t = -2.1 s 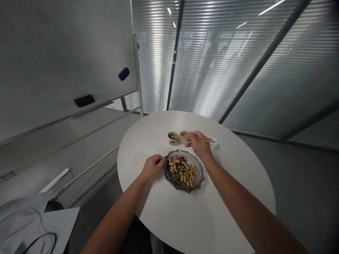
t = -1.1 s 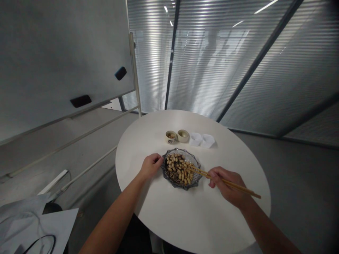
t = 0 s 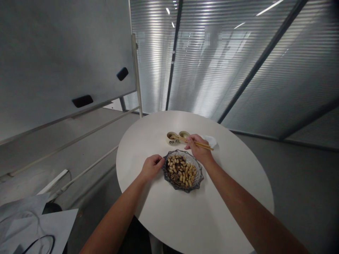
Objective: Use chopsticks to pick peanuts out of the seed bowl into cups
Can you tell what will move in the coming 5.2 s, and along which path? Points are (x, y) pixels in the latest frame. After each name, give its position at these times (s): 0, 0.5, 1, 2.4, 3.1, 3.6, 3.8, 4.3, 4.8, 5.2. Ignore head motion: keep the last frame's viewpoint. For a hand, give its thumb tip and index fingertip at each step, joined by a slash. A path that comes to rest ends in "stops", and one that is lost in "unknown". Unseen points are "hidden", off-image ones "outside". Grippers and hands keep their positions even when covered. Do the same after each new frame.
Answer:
pair of wooden chopsticks: (193, 143) (219, 168) (232, 187) (230, 185) (196, 140) (220, 168) (225, 186) (223, 188) (226, 188) (216, 152)
peanut in shell: hidden hidden hidden hidden hidden hidden hidden hidden (183, 175) (181, 143)
right hand: (188, 137)/(188, 141) (207, 160)/(206, 165) (219, 176)/(218, 184) (220, 170)/(217, 179) (191, 132)/(191, 137) (212, 159)/(211, 165) (217, 175)/(215, 182) (214, 177)/(213, 185) (218, 175)/(214, 184) (213, 142)/(209, 148)

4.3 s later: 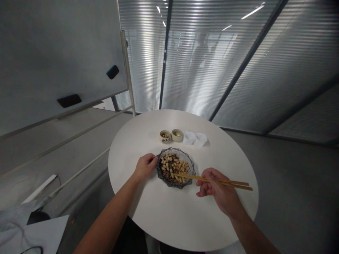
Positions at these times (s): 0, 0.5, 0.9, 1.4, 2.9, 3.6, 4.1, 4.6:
pair of wooden chopsticks: (213, 181) (216, 181) (206, 147) (184, 136) (212, 163) (187, 137) (213, 174) (212, 183)
peanut in shell: hidden (176, 171) (173, 140) (166, 134) hidden hidden hidden hidden
right hand: (204, 171)/(203, 180) (207, 169)/(205, 178) (203, 138)/(200, 144) (179, 129)/(179, 134) (208, 152)/(205, 160) (182, 130)/(182, 134) (202, 165)/(202, 172) (200, 174)/(200, 183)

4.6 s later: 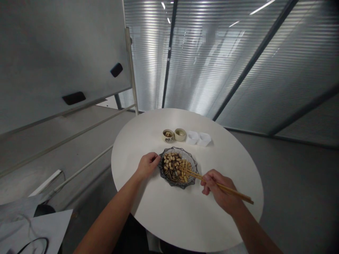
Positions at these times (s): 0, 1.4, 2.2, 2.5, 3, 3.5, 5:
pair of wooden chopsticks: (217, 185) (190, 138) (221, 186) (215, 184) (220, 183) (206, 144) (219, 178)
peanut in shell: hidden hidden hidden hidden (182, 162) (173, 139) hidden
right hand: (205, 175)/(204, 185) (185, 132)/(184, 136) (211, 175)/(209, 181) (204, 171)/(203, 179) (210, 171)/(206, 178) (200, 135)/(198, 142) (208, 169)/(208, 177)

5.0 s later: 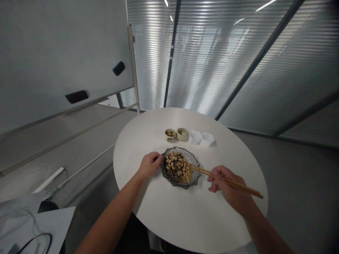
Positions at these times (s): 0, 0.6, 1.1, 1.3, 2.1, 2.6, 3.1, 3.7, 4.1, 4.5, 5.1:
pair of wooden chopsticks: (225, 180) (232, 176) (203, 136) (193, 135) (228, 179) (222, 182) (229, 181) (199, 139) (195, 138) (216, 169) (215, 175)
peanut in shell: hidden (188, 158) (176, 132) (171, 133) hidden hidden hidden hidden hidden hidden hidden
peanut in shell: hidden hidden hidden hidden hidden hidden (186, 163) (172, 135) hidden hidden hidden
right hand: (213, 170)/(212, 179) (221, 163)/(217, 170) (199, 128)/(197, 133) (190, 128)/(189, 133) (219, 168)/(217, 173) (214, 170)/(211, 176) (223, 168)/(217, 174) (194, 131)/(191, 138) (190, 132)/(190, 137) (209, 160)/(207, 165) (206, 167)/(205, 173)

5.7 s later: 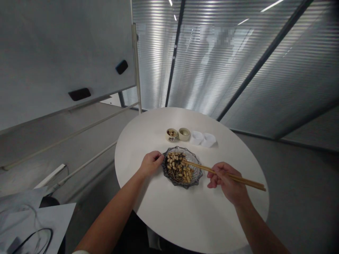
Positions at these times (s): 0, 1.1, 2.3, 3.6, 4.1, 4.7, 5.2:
pair of wooden chopsticks: (224, 174) (230, 181) (223, 176) (229, 167) (194, 136) (214, 149) (232, 180)
peanut in shell: hidden hidden hidden (188, 149) (174, 134) hidden hidden
right hand: (213, 167)/(213, 173) (214, 172)/(213, 180) (213, 167)/(212, 173) (219, 153)/(216, 160) (190, 129)/(189, 136) (206, 142)/(206, 147) (219, 170)/(219, 179)

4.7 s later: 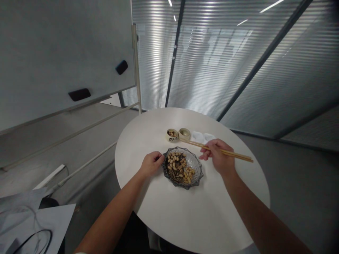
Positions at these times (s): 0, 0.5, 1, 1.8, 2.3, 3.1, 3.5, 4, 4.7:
pair of wooden chopsticks: (215, 150) (233, 180) (226, 178) (227, 158) (195, 136) (232, 175) (228, 181) (230, 168) (194, 137)
peanut in shell: hidden hidden hidden (185, 143) (174, 133) hidden hidden hidden hidden
peanut in shell: hidden hidden hidden hidden hidden hidden hidden (187, 150) (173, 133)
right hand: (207, 142)/(207, 148) (219, 171)/(219, 179) (213, 169)/(213, 176) (219, 147)/(216, 153) (190, 128)/(189, 135) (218, 165)/(217, 174) (214, 170)/(213, 179) (222, 157)/(219, 164) (189, 132)/(188, 138)

